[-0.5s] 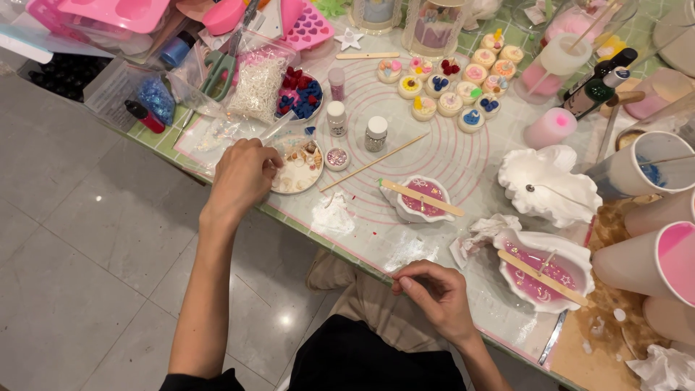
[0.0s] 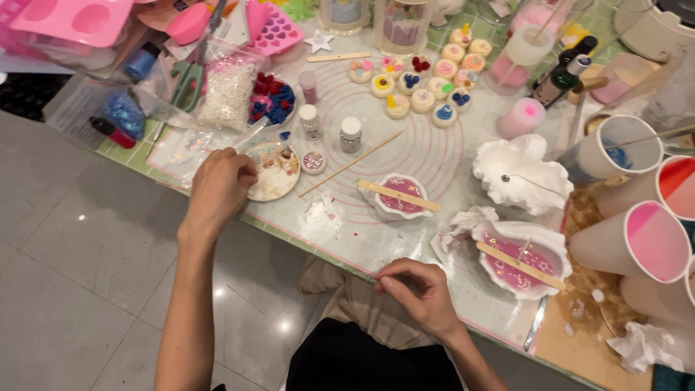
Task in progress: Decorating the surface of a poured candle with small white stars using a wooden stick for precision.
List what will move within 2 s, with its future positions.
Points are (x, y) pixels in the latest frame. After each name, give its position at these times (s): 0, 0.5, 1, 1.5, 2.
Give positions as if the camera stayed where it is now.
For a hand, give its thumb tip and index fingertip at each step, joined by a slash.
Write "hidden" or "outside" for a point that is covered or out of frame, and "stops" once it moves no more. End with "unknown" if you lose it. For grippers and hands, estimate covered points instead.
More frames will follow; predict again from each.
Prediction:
small white star decoration: hidden (367, 162) (448, 184) (514, 265) (499, 236)
left hand: (252, 179)/(251, 175) (361, 161)/(362, 157) (442, 178)/(441, 178) (509, 267)/(505, 260) (515, 245)/(512, 240)

